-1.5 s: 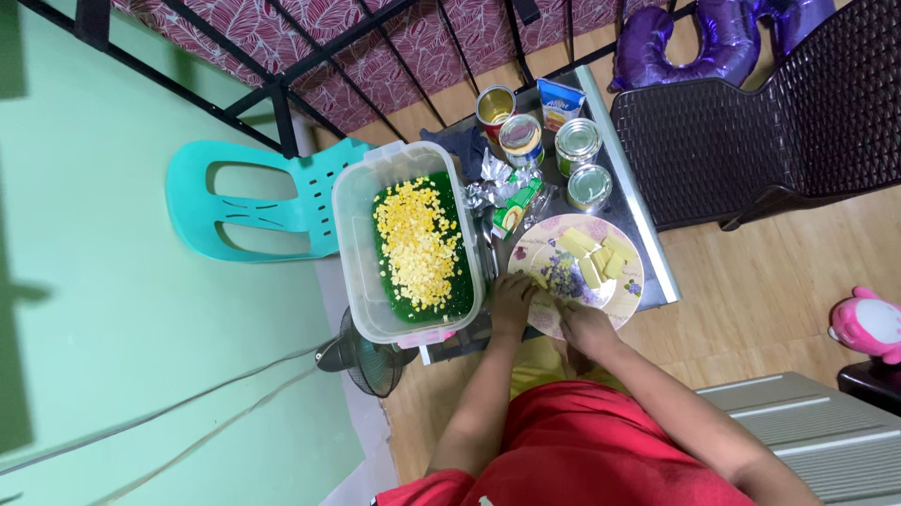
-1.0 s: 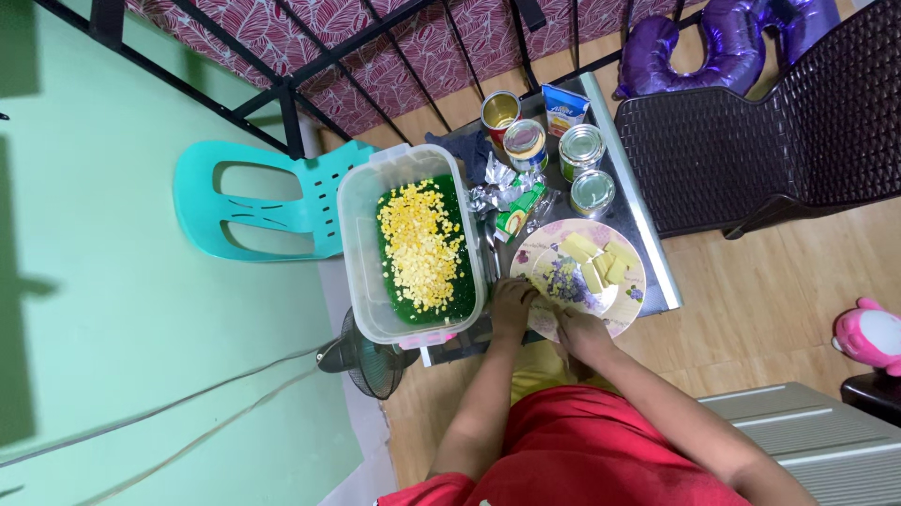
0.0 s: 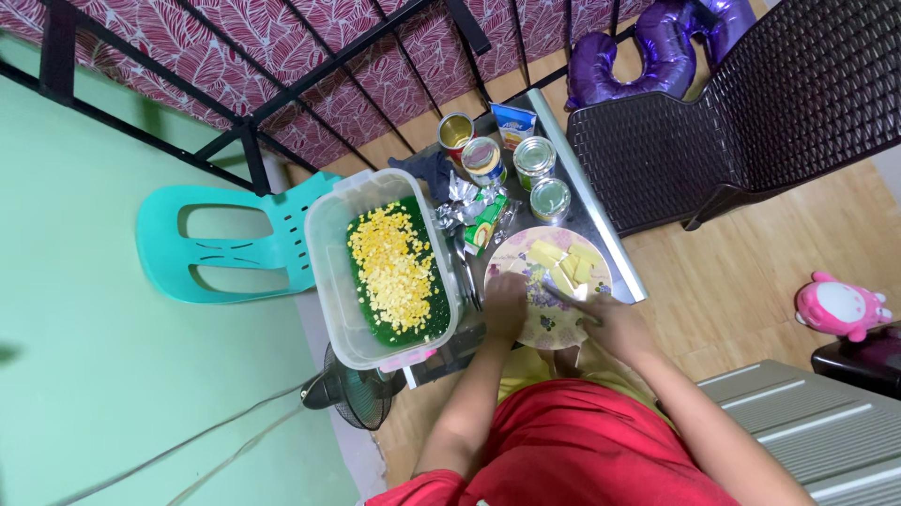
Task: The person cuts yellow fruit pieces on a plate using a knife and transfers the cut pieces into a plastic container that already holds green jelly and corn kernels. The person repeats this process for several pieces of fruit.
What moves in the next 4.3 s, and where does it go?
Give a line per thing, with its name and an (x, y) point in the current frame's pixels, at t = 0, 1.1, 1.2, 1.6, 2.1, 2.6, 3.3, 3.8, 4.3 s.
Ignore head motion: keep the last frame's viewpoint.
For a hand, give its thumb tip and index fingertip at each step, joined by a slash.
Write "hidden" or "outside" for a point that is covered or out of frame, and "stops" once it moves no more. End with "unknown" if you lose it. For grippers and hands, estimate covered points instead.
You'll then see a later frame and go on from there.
knife with pale green handle: (569, 301) (586, 298) (587, 299) (580, 290) (578, 296) (570, 291) (548, 297) (557, 290) (555, 289)
pale yellow fruit slice: hidden hidden hidden (559, 276) (555, 284) (554, 288) (511, 277) (511, 268) (513, 265)
left hand: (525, 291)/(526, 280) (551, 289)/(537, 270) (568, 295)/(545, 264) (574, 291)/(547, 263) (565, 301)/(544, 273) (569, 303)/(542, 271) (523, 279)/(518, 270) (542, 293)/(531, 273) (551, 296)/(534, 268)
right hand: (587, 322)/(576, 303) (586, 316)/(604, 316) (589, 314)/(600, 311) (589, 311)/(598, 317) (587, 317)/(590, 318) (584, 321)/(584, 298) (563, 320)/(556, 297) (570, 317)/(566, 296) (566, 313)/(563, 285)

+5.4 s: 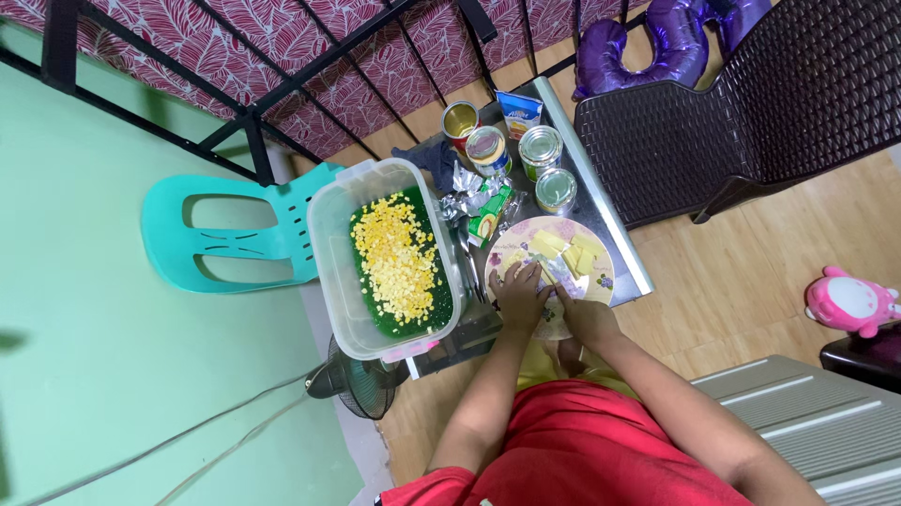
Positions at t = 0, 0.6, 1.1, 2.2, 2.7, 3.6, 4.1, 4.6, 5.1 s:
knife with pale green handle: (556, 285) (554, 287) (551, 285) (549, 309) (559, 313) (592, 306) (574, 291) (561, 293) (557, 295)
pale yellow fruit slice: hidden hidden hidden (526, 290) (540, 295) (545, 281) stops
left hand: (552, 288)/(537, 266) (544, 287)/(533, 268) (543, 288)/(530, 268) (499, 277)/(528, 267) (532, 283)/(545, 279) (550, 286)/(543, 267) (542, 293)/(538, 270) stops
right hand: (572, 311)/(560, 284) (570, 315)/(557, 287) (571, 316)/(558, 289) (558, 322)/(550, 305) (568, 326)/(564, 307) (599, 321)/(596, 299) (588, 317)/(581, 293) (574, 323)/(568, 295) (574, 330)/(564, 294)

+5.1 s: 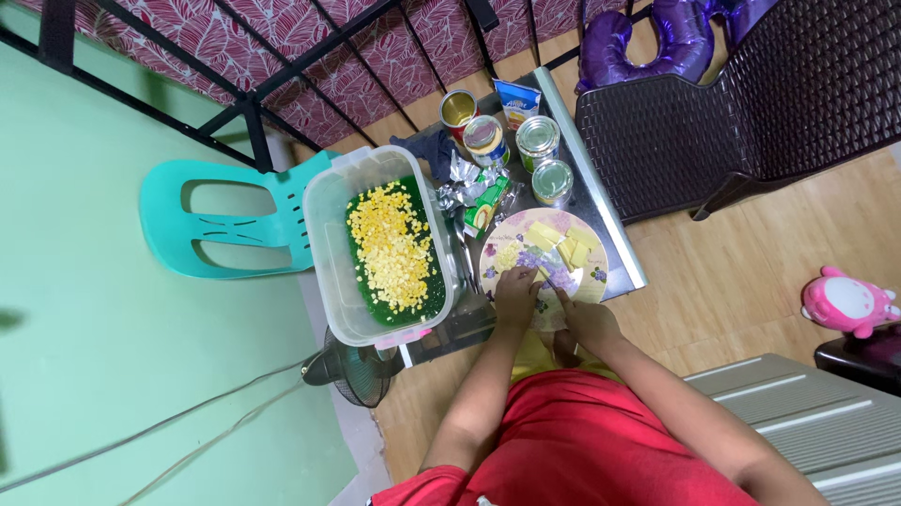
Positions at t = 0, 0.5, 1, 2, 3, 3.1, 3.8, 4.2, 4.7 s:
knife with pale green handle: (555, 288) (553, 286) (553, 291) (551, 296) (545, 302) (547, 300) (589, 286) (591, 289) (583, 289)
left hand: (541, 284)/(536, 269) (539, 287)/(533, 271) (537, 289)/(530, 272) (531, 291)/(524, 279) (524, 293)/(522, 280) (525, 293)/(529, 282) (567, 274)/(551, 251) (556, 262)/(550, 255) (518, 256)/(512, 252)
right hand: (571, 323)/(561, 287) (568, 318)/(559, 288) (564, 323)/(555, 290) (569, 326)/(558, 292) (561, 324)/(549, 301) (568, 329)/(549, 302) (600, 315)/(596, 290) (605, 318)/(599, 291) (595, 311)/(588, 287)

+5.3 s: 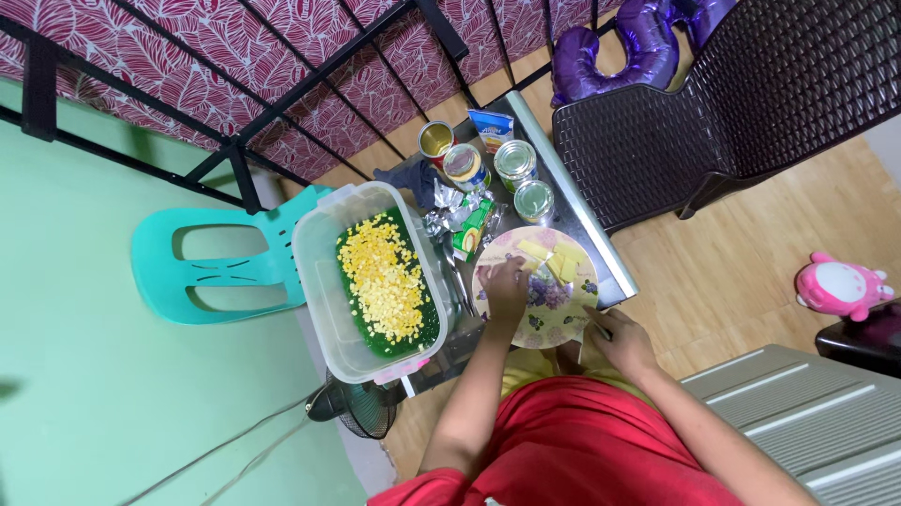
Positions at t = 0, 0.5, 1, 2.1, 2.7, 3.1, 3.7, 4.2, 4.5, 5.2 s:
knife with pale green handle: (584, 313) (555, 298) (571, 301) (547, 300) (547, 303) (544, 301) (548, 299) (547, 314) (555, 301) (564, 300)
pale yellow fruit slice: (529, 263) (525, 283) (528, 282) (530, 289) (530, 292) (530, 294) (510, 306) (525, 308) (523, 308) hidden
left hand: (528, 272)/(523, 263) (530, 298)/(524, 270) (529, 291)/(531, 275) (534, 298)/(524, 282) (531, 300)/(524, 289) (529, 300)/(522, 290) (517, 297)/(514, 291) (513, 289)/(522, 284) (512, 285)/(521, 288) (529, 280)/(517, 277)
right hand: (593, 329)/(587, 306) (564, 321)/(562, 297) (579, 325)/(577, 304) (562, 325)/(549, 300) (561, 330)/(551, 303) (564, 327)/(553, 306) (565, 320)/(552, 302) (560, 324)/(552, 309) (570, 318)/(567, 305) (582, 321)/(578, 307)

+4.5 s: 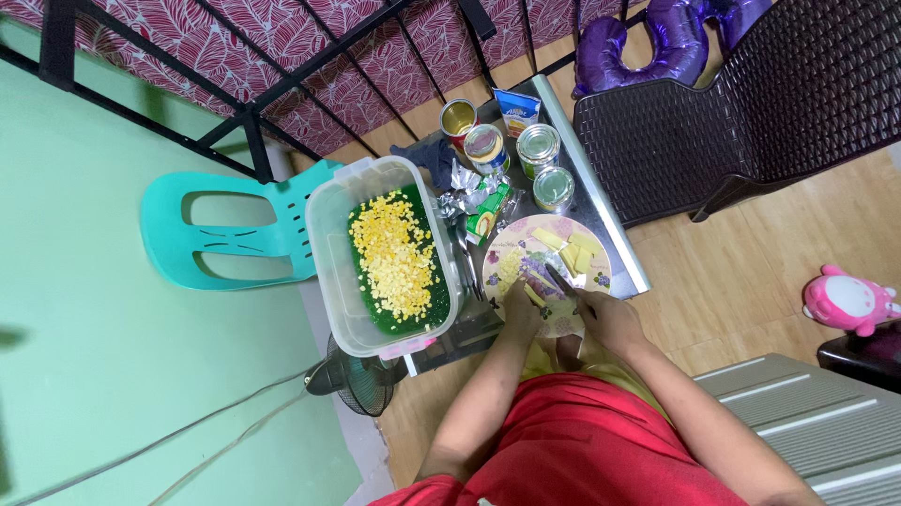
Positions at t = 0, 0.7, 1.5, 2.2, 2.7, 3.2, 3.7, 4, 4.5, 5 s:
knife with pale green handle: (567, 290) (577, 289) (583, 295) (586, 289) (568, 279) (561, 282) (560, 283) (558, 286) (563, 281) (553, 284)
pale yellow fruit slice: (548, 238) (548, 238) (557, 232) (556, 261) (552, 264) (551, 267) stops
left hand: (524, 272)/(532, 275) (542, 267)/(529, 264) (543, 237)/(548, 232) (543, 269)/(553, 265) (552, 276)/(547, 259) (550, 278)/(546, 260) (550, 280)/(543, 264) (550, 284)/(543, 266) stops
right hand: (582, 307)/(579, 294) (594, 310)/(590, 297) (596, 314)/(593, 300) (605, 314)/(598, 295) (573, 311)/(573, 286) (570, 313)/(565, 285) (572, 314)/(564, 287) (566, 314)/(560, 286) (575, 309)/(567, 284) (565, 312)/(556, 286)

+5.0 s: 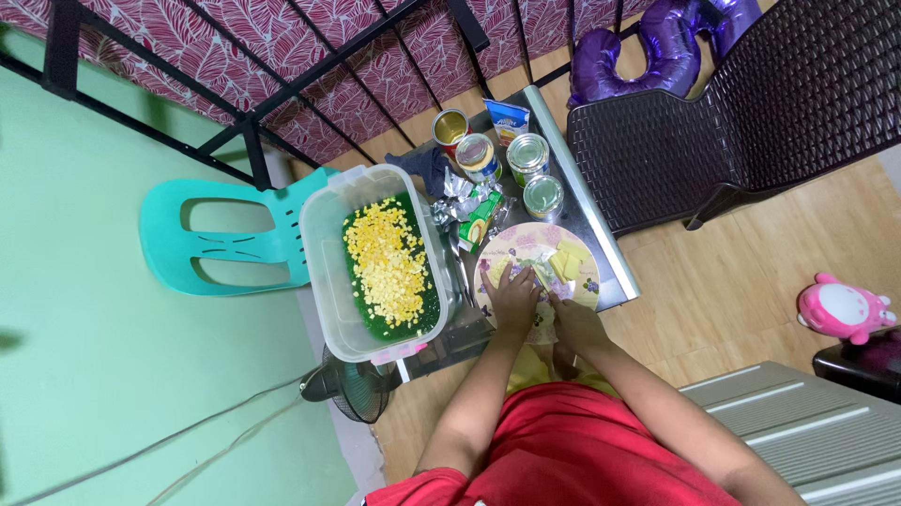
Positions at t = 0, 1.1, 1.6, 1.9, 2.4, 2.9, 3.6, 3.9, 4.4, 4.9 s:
knife with pale green handle: (549, 291) (545, 307) (547, 304) (546, 305) (554, 310) (559, 296) (563, 319) (573, 304) (571, 303) (565, 304)
pale yellow fruit slice: (541, 277) (530, 297) (528, 288) (524, 287) (532, 300) (527, 287) (534, 284) (540, 282) stops
left hand: (539, 289)/(533, 274) (517, 275)/(531, 275) (532, 285)/(536, 280) (528, 286)/(532, 280) (523, 286)/(528, 283) (530, 291)/(527, 281) (542, 289)/(527, 275) (543, 290)/(540, 271) (534, 297)/(539, 274) (543, 296)/(536, 279)
right hand: (560, 318)/(552, 293) (559, 323)/(551, 307) (560, 323)/(552, 301) (561, 327)/(552, 306) (563, 317)/(554, 306) (573, 320)/(567, 304) (564, 333)/(560, 311) (586, 336)/(586, 315) (578, 327)/(577, 305) (576, 329)/(573, 309)

